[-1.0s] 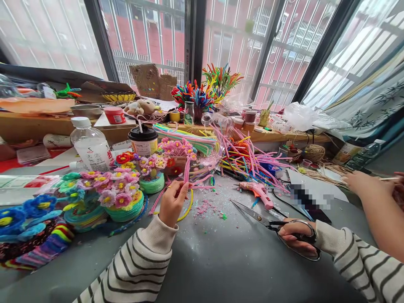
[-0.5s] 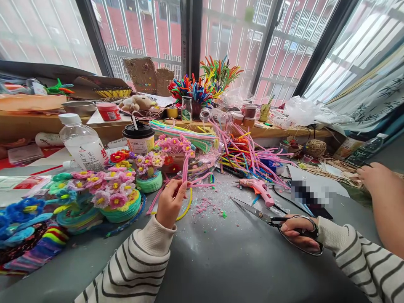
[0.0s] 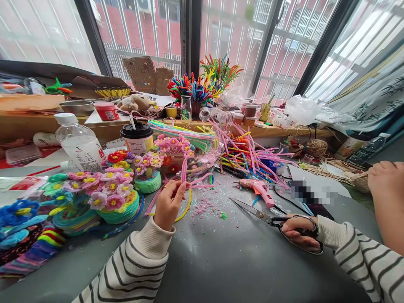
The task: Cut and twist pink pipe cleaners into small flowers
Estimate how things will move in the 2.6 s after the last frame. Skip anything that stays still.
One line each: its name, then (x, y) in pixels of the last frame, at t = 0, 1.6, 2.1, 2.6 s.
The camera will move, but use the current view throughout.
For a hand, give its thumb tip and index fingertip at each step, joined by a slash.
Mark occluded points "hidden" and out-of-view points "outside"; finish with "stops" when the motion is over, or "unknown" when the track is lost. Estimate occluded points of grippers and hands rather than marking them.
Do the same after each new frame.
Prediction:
black-handled scissors: (274, 221) (273, 236) hidden hidden
right hand: (284, 227)/(297, 234) (279, 245)/(291, 258) unknown

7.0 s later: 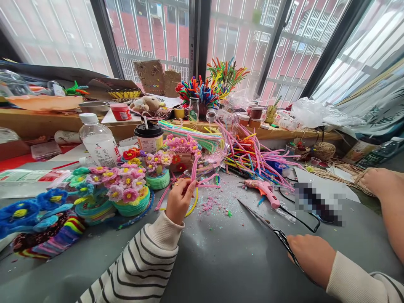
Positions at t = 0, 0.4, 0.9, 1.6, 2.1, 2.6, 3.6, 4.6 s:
black-handled scissors: (275, 231) (270, 225) (272, 217) (278, 213) (280, 214) hidden hidden hidden
right hand: (291, 244)/(292, 251) (288, 240)/(287, 247) (282, 230)/(284, 234) (302, 233)/(287, 222) (293, 220)/(287, 219) (238, 197)/(238, 200) (235, 199)/(237, 201) (237, 192)/(237, 196)

